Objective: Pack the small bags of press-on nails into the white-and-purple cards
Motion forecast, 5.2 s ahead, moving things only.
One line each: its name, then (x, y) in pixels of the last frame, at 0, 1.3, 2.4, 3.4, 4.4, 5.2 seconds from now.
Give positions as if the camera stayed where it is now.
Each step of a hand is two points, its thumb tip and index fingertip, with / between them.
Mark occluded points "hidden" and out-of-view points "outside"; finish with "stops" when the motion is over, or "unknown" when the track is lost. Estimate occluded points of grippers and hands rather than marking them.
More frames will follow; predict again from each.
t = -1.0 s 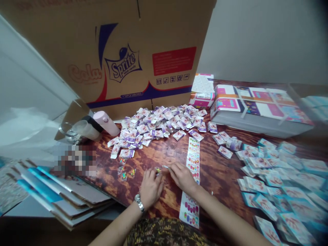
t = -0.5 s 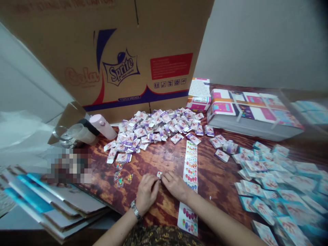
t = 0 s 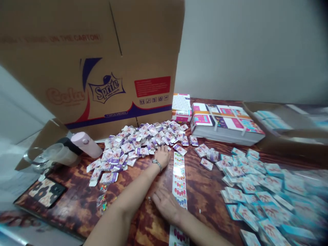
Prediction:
small white-and-purple card box: (163, 147) (166, 185) (168, 188) (169, 187) (171, 190) hidden
colorful nail sticker strip: (179, 191) (179, 191) (179, 191) (179, 191) (179, 191) (180, 198)
left hand: (171, 153)/(168, 148) (162, 189)/(168, 175) (166, 191)/(170, 180) (168, 194)/(170, 186) (167, 191)/(167, 174) (167, 203)/(171, 192)
right hand: (156, 197)/(154, 198) (171, 184)/(169, 176) (170, 184)/(171, 181) (173, 186)/(171, 182) (171, 193)/(165, 181) (180, 202)/(176, 179)

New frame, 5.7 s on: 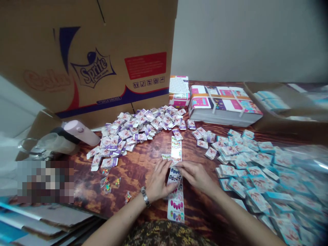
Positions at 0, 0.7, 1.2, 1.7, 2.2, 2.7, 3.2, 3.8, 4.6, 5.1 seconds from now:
small white-and-purple card box: (178, 135) (178, 135) (178, 135) (178, 135) (178, 135) (178, 135) (178, 135) (176, 133) (167, 154) (163, 161)
colorful nail sticker strip: (175, 174) (172, 178) (162, 180) (156, 178) (157, 175) (150, 172) (147, 177) (160, 178) (176, 148) (177, 158)
small bag of press-on nails: (128, 197) (128, 197) (128, 197) (128, 197) (128, 197) (145, 178) (144, 179) hidden hidden hidden
small bag of press-on nails: (106, 172) (106, 172) (106, 172) (106, 172) (110, 174) (130, 169) stops
small bag of press-on nails: (117, 182) (117, 182) (117, 182) (117, 182) (124, 180) hidden hidden hidden hidden hidden
left hand: (175, 182)/(172, 163) (170, 174)/(172, 170) (161, 177)/(160, 173) (141, 202)/(143, 185) (131, 186)/(124, 172) (148, 191)/(149, 178) (142, 189)/(145, 181) (189, 143)/(185, 136) (163, 152)/(164, 149) (159, 155)/(162, 154)
right hand: (180, 168)/(174, 166) (174, 173)/(170, 164) (170, 183)/(166, 182) (163, 181)/(161, 181) (163, 178)/(160, 176) (156, 172)/(152, 172) (152, 177)/(149, 176) (166, 178)/(163, 179) (177, 151)/(175, 152) (175, 162)/(174, 164)

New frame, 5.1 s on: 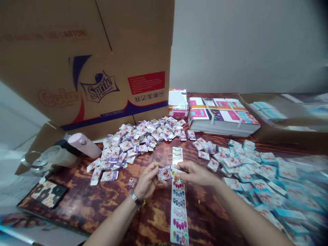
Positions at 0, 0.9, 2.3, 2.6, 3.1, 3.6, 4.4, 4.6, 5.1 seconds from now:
small white-and-purple card box: (164, 174) (166, 182) (165, 185) (166, 185) (169, 184) (171, 185) (173, 181) (170, 183) (169, 183)
colorful nail sticker strip: (178, 171) (176, 180) hidden hidden hidden hidden hidden hidden hidden
left hand: (160, 167)/(163, 167) (162, 173)/(165, 174) (160, 179)/(163, 178) (163, 182)/(165, 178) (162, 192)/(170, 179) (167, 192)/(171, 177) (169, 191)/(172, 180) (166, 190)/(170, 177) (166, 186)/(164, 168)
right hand: (176, 175)/(176, 177) (175, 177)/(175, 174) (172, 179)/(172, 180) (173, 182)/(172, 183) (171, 182)/(171, 184) (173, 181)/(172, 179) (175, 182)/(174, 173) (174, 181)/(170, 178) (172, 188)/(167, 178)

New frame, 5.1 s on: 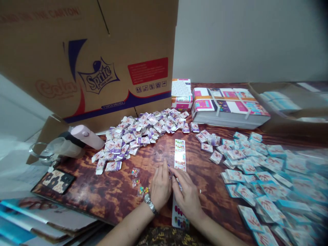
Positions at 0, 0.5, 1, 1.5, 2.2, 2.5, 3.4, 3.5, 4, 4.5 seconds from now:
small white-and-purple card box: (113, 165) (113, 165) (113, 165) (113, 165) (113, 165) (113, 165) (118, 167) (129, 171) (154, 173) (162, 182)
colorful nail sticker strip: (180, 164) (180, 164) (179, 181) (178, 176) (164, 181) (155, 181) (137, 171) (143, 169) (163, 169) (169, 178)
left hand: (169, 177)/(167, 159) (172, 182)/(173, 170) (175, 184)/(175, 170) (175, 173)/(177, 174) (167, 180)/(163, 176) (147, 181)/(147, 180) (123, 170)/(121, 162) (131, 173)/(129, 165) (152, 168)/(155, 174) (165, 168)/(171, 180)
right hand: (175, 178)/(169, 168) (191, 169)/(188, 156) (183, 179)/(179, 175) (189, 170)/(186, 169) (173, 185)/(165, 181) (161, 181)/(160, 184) (144, 170)/(142, 171) (149, 170)/(148, 172) (166, 170)/(164, 173) (170, 179)/(167, 173)

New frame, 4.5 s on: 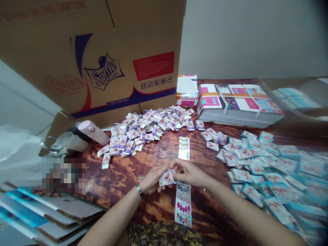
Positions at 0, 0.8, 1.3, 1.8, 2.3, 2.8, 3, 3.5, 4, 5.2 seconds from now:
small white-and-purple card box: (167, 178) (175, 174) (174, 169) (173, 171) (171, 170) (240, 146) hidden hidden hidden hidden
colorful nail sticker strip: (183, 187) (183, 187) (183, 187) (183, 187) (183, 187) (183, 187) (183, 187) (183, 181) (178, 177) (166, 176)
left hand: (169, 165)/(175, 176) (174, 180)/(176, 166) (172, 178)/(175, 168) (171, 179)/(175, 166) (171, 176)/(170, 160) (182, 187)/(182, 172) (184, 196)/(184, 179) (183, 192)/(179, 169) (177, 170)/(176, 168) (149, 190)/(152, 179)
right hand: (174, 176)/(171, 170) (178, 170)/(175, 165) (181, 172)/(177, 170) (178, 172)/(173, 168) (178, 176)/(172, 166) (239, 154)/(227, 149) (202, 163)/(196, 157) (185, 174)/(182, 172) (186, 183)/(177, 180) (173, 178)/(170, 179)

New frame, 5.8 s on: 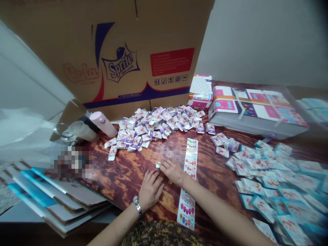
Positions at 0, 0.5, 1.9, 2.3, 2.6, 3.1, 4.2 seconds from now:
small white-and-purple card box: hidden hidden (176, 170) (174, 169) (173, 166) (176, 171) (184, 175)
colorful nail sticker strip: (158, 165) (158, 166) (181, 182) (183, 182) (184, 184) (185, 184) hidden
left hand: (161, 185)/(165, 177) (161, 142)/(159, 131) (183, 179)/(186, 161) (176, 166)/(177, 159) (173, 165)/(170, 157) (178, 177)/(176, 165) (177, 180)/(183, 167)
right hand: (163, 168)/(161, 169) (162, 167)/(160, 167) (185, 184)/(179, 183) (183, 182)/(177, 181) (184, 181)/(182, 176) (182, 179)/(181, 173) (186, 176)/(183, 170)

